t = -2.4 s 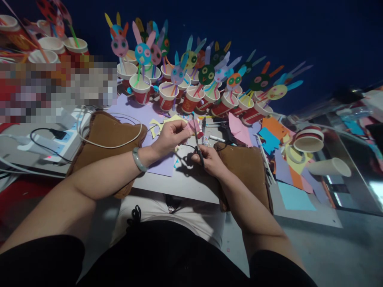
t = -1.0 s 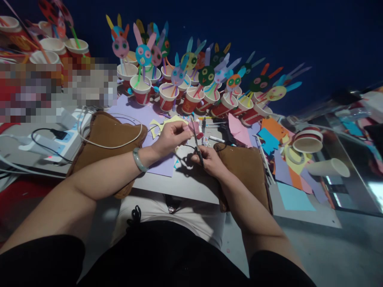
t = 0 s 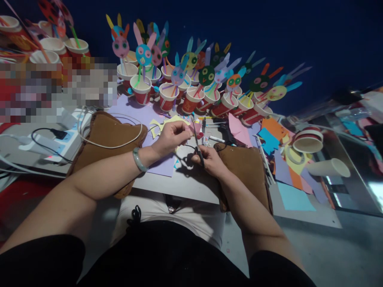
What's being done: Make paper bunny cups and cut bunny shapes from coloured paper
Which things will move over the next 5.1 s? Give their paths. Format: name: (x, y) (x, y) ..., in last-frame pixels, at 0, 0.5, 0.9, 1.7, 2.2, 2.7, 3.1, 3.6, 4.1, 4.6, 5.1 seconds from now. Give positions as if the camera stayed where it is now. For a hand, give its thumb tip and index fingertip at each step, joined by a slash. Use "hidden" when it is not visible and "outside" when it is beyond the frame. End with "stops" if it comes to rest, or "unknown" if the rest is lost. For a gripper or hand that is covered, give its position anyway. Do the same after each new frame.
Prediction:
left hand: (194, 133)/(186, 137) (194, 130)/(184, 136) (196, 132)/(187, 136) (193, 132)/(186, 137) (196, 133)/(186, 137) (194, 133)/(185, 138) (182, 103)/(180, 125) (195, 126)/(190, 128) (198, 132)/(189, 136) (196, 132)/(187, 137) (193, 129)/(188, 134)

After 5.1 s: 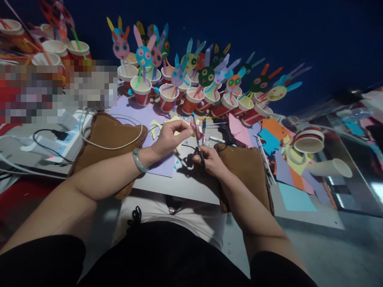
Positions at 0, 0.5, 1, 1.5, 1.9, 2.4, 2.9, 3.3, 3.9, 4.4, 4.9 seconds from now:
black-handled scissors: (198, 145) (198, 146) (198, 146) (198, 146) (198, 147) (198, 146) (198, 146) (198, 146) (197, 147) (212, 141) (217, 141)
small pink paper piece: (196, 129) (196, 129) (195, 128) (195, 129) (195, 129) (196, 129) (195, 130) (194, 130) (192, 131) (195, 133) (199, 141)
left hand: (193, 130)/(188, 135) (194, 131)/(188, 136) (192, 129)/(186, 134) (195, 132)/(188, 136) (195, 131)/(188, 135) (193, 129)/(188, 134) (193, 130)/(189, 135) (193, 128)/(187, 133) (192, 130)/(188, 134) (198, 131)/(193, 137) (203, 138)/(195, 144)
right hand: (188, 158)/(201, 158) (187, 158)/(200, 159) (188, 159)/(200, 159) (187, 157)/(199, 159) (187, 158)/(201, 158) (188, 158)/(201, 159) (188, 159)/(201, 158) (187, 158)/(201, 159) (187, 159)/(198, 160) (198, 149)/(201, 152) (197, 146)/(205, 149)

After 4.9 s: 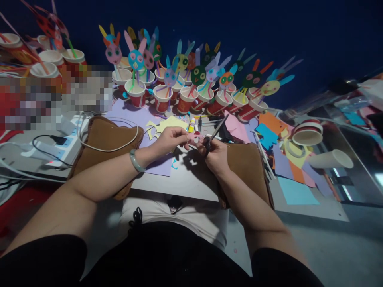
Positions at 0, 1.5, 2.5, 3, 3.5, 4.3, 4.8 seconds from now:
black-handled scissors: (211, 138) (217, 137) (201, 141) (194, 144) stops
small pink paper piece: (193, 139) (195, 139) (182, 117) (185, 119) (189, 122) (192, 130) (192, 131)
left hand: (196, 136)/(190, 142) (197, 143)/(192, 145) (183, 115)/(175, 118) (185, 120)/(178, 122) (185, 122)/(179, 125) (191, 130)/(183, 133) (192, 132)/(182, 133)
right hand: (192, 144)/(200, 147) (195, 142)/(200, 143) (186, 148)/(199, 151) (182, 152)/(195, 154) (182, 153)/(195, 155) (183, 156)/(192, 156) (183, 155)/(192, 156)

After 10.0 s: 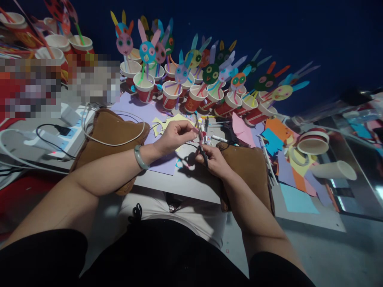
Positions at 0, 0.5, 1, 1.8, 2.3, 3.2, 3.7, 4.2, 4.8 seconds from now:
small pink paper piece: (198, 132) (197, 130) (198, 130) (197, 130) (197, 130) (196, 130) (196, 130) (195, 129) (190, 127)

